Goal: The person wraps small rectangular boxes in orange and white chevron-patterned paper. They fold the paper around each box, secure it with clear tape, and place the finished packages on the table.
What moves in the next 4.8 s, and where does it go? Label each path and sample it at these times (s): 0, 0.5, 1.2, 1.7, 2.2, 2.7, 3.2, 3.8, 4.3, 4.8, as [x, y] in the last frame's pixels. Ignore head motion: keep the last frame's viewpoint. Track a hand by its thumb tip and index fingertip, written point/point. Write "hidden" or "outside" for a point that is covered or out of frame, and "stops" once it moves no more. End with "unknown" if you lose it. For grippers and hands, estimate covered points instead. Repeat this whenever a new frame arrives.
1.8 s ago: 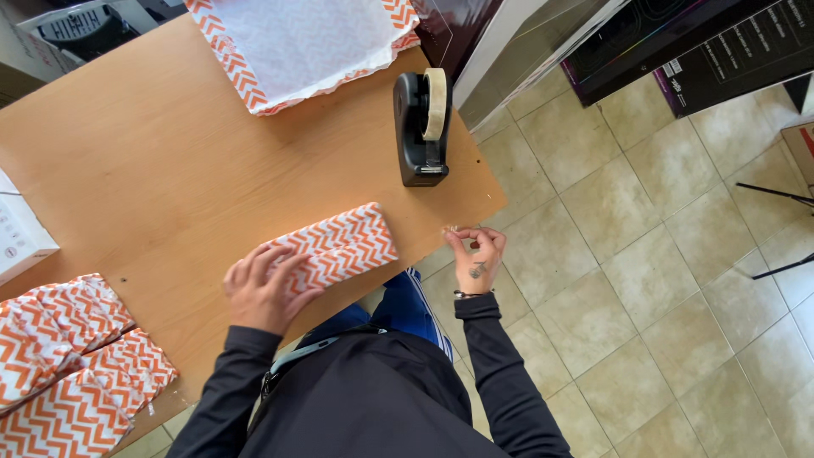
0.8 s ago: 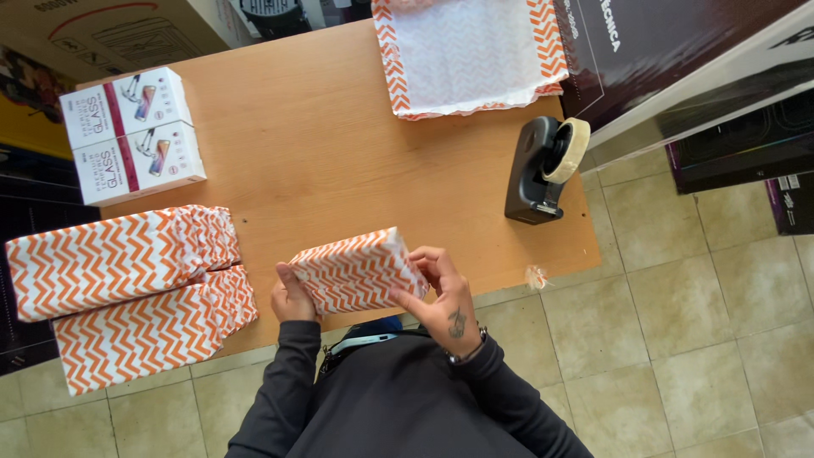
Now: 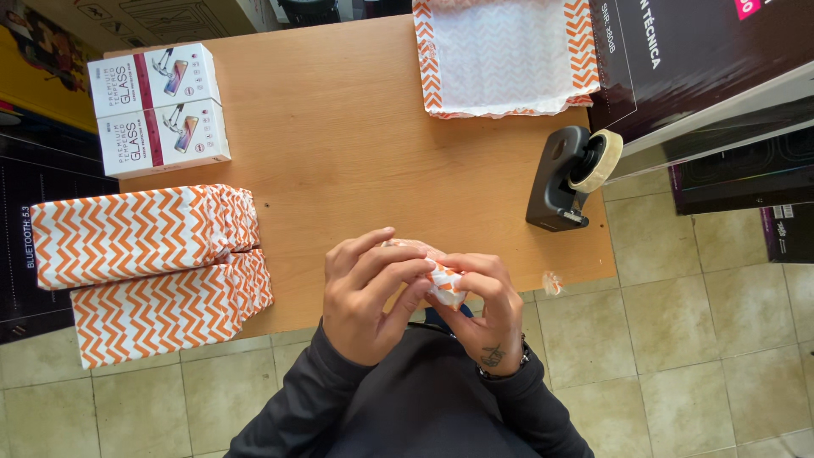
orange and white chevron wrapping paper: [430, 276] [427, 276] [466, 273] [458, 264] [485, 258] [490, 272] [477, 269] [480, 295] [461, 298] [470, 292]
left hand: [428, 279]/[430, 267] [441, 293]/[424, 272] [430, 293]/[430, 279] [435, 282]/[434, 283] [461, 275]/[460, 276] [509, 303]/[464, 231] [499, 286]/[467, 245] [504, 290]/[474, 254] [495, 296]/[464, 250] [487, 315]/[470, 258]
right hand: [421, 290]/[455, 285] [423, 294]/[451, 293] [437, 290]/[442, 299] [443, 284]/[449, 289] [469, 279]/[488, 282] [500, 281]/[531, 262] [509, 260]/[513, 248] [528, 276]/[521, 283] [515, 271]/[512, 271] [577, 193]/[570, 197]

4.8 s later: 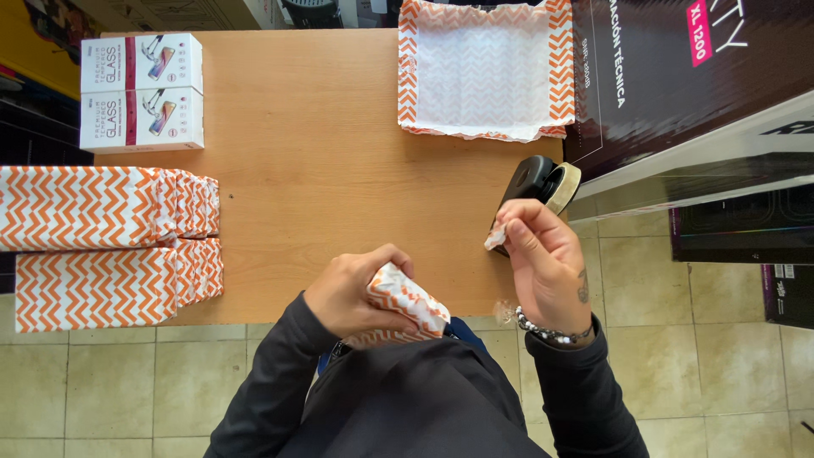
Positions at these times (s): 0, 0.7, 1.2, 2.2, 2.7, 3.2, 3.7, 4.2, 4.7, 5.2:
orange and white chevron wrapping paper: [401, 308] [401, 281] [413, 303] [413, 305] [423, 290] [415, 284] [425, 292] [422, 292] [419, 289] [416, 295]
left hand: [414, 334]/[407, 274] [409, 298]/[396, 269] [420, 316]/[403, 288] [399, 307]/[395, 302] [401, 279]/[400, 283] [424, 290]/[416, 270] [414, 288]/[414, 287] [415, 290]/[405, 293] [410, 284]/[397, 289] [410, 300]/[399, 294]
right hand: [514, 222]/[507, 225] [500, 335]/[507, 314] [413, 320]/[428, 268] [416, 324]/[421, 297] [420, 306]/[433, 302] [422, 298]/[439, 289] [412, 309]/[427, 298] [408, 309]/[421, 297] [404, 304]/[418, 296] [404, 312]/[420, 301]

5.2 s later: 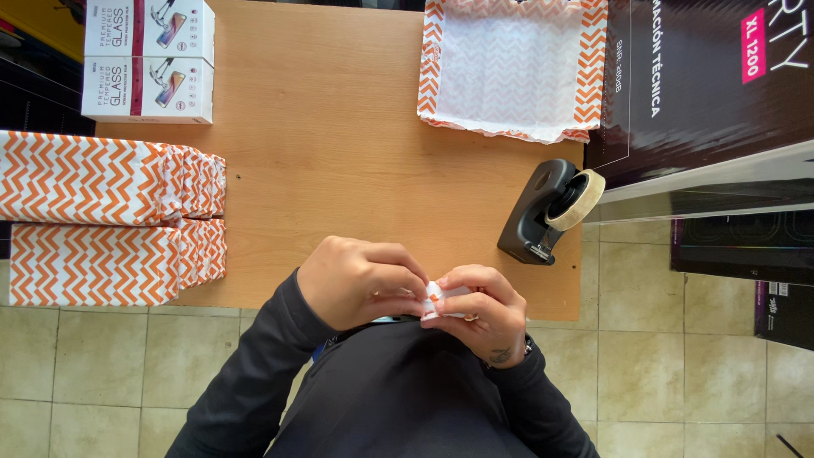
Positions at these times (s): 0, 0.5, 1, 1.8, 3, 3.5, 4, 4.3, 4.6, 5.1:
orange and white chevron wrapping paper: [434, 299] [439, 297] [436, 293] [436, 282] [429, 312] [423, 323] [403, 322] [400, 321] [401, 321] [401, 333]
left hand: [428, 304]/[416, 297] [430, 300]/[417, 299] [426, 281]/[418, 285] [411, 277]/[411, 275] [442, 351]/[444, 269] [448, 330]/[431, 291] [424, 332]/[410, 301] [424, 334]/[406, 303] [425, 336]/[412, 306] [422, 344]/[427, 308]
right hand: [418, 314]/[436, 305] [424, 314]/[440, 300] [428, 305]/[441, 301] [427, 298]/[440, 303] [437, 293]/[432, 292] [433, 280]/[424, 282] [414, 269]/[409, 278] [412, 261]/[405, 272] [415, 257]/[406, 270] [452, 235]/[446, 241]

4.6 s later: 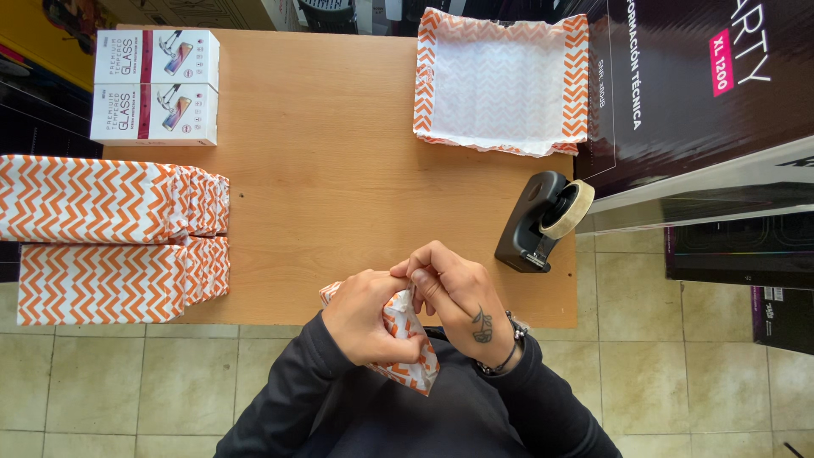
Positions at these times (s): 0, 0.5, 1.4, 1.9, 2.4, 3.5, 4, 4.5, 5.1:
orange and white chevron wrapping paper: [401, 331] [402, 342] [352, 308] [383, 315] [385, 341] [379, 298] [408, 290] [387, 278] [398, 270]
left hand: [425, 345]/[411, 316] [422, 353]/[426, 317] [372, 307]/[351, 275] [407, 332]/[386, 277] [429, 367]/[409, 291] [396, 311]/[384, 250] [412, 304]/[401, 253] [385, 260]/[363, 234] [372, 222]/[363, 196]
right hand: [413, 267]/[405, 280] [448, 244]/[442, 251] [533, 302]/[537, 301] [510, 354]/[523, 328] [415, 311]/[406, 310] [538, 318]/[541, 315] [499, 347]/[527, 327] [441, 265]/[462, 232] [427, 227]/[432, 224]

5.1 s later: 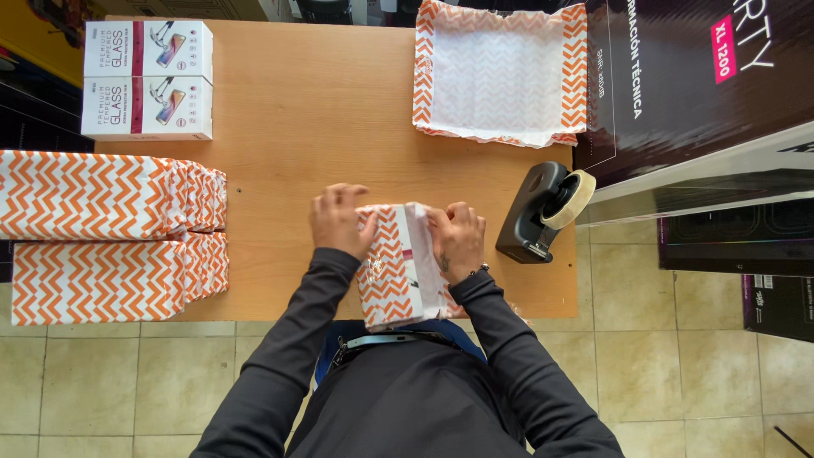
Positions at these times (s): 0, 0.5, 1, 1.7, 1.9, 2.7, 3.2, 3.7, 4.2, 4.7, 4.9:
orange and white chevron wrapping paper: [401, 265] [403, 241] [408, 260] [409, 254] [408, 254] [411, 253] [407, 249] [402, 237] [396, 242] stops
white tempered glass box: [402, 265] [402, 254] [403, 259] [402, 252] [403, 249] [402, 248] [398, 247] [393, 240] [389, 249] stops
left hand: [374, 217]/[364, 191] [415, 200]/[416, 195] [412, 198]/[405, 184] [411, 192]/[405, 191] [408, 186]/[404, 188] [404, 182]/[397, 190] [411, 187]/[394, 174] [405, 218]/[392, 180] [362, 223]/[350, 199] [376, 238]/[381, 218] [384, 234]/[385, 230]
right hand: [429, 221]/[434, 217] [422, 240]/[437, 180] [419, 188]/[421, 189] [418, 187]/[417, 185] [420, 189]/[418, 185] [430, 184]/[431, 181] [424, 184]/[452, 181] [423, 205]/[426, 210] [398, 249]/[405, 235] [407, 239]/[401, 233] [410, 247]/[402, 234]

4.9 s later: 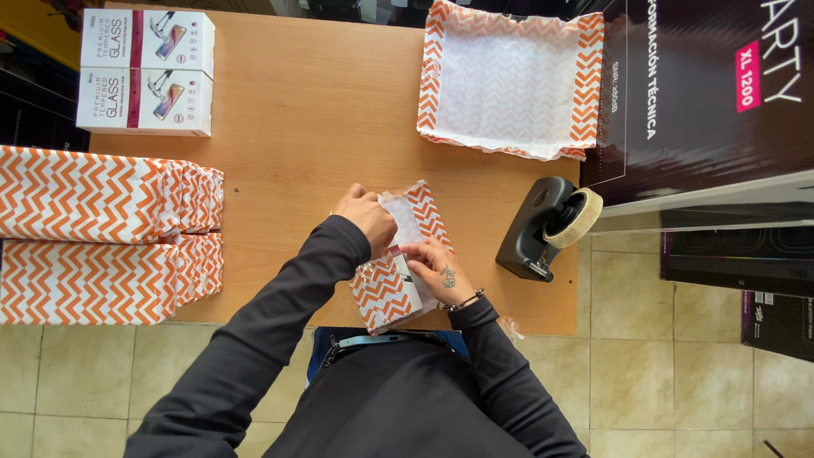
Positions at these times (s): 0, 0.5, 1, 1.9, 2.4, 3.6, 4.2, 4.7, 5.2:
orange and white chevron wrapping paper: [397, 260] [399, 264] [393, 263] [405, 257] [407, 258] [389, 246] [389, 244] [391, 242] [386, 247]
white tempered glass box: [388, 265] [392, 271] [389, 270] [388, 259] [392, 261] [385, 249] [388, 244] [387, 243] [378, 247]
left hand: [383, 248]/[385, 243] [396, 244]/[390, 238] [388, 268]/[388, 255] [404, 238]/[372, 182] [400, 240]/[373, 182] [377, 273]/[362, 210] [406, 298]/[411, 273] [415, 275]/[416, 239] [344, 252]/[321, 225]
right hand: [409, 263]/[402, 249] [400, 269]/[397, 252] [398, 267]/[402, 243] [397, 260]/[403, 260] [489, 316]/[492, 310] [393, 267]/[405, 248] [398, 262]/[408, 248] [404, 260]/[412, 251] [395, 263]/[406, 249]

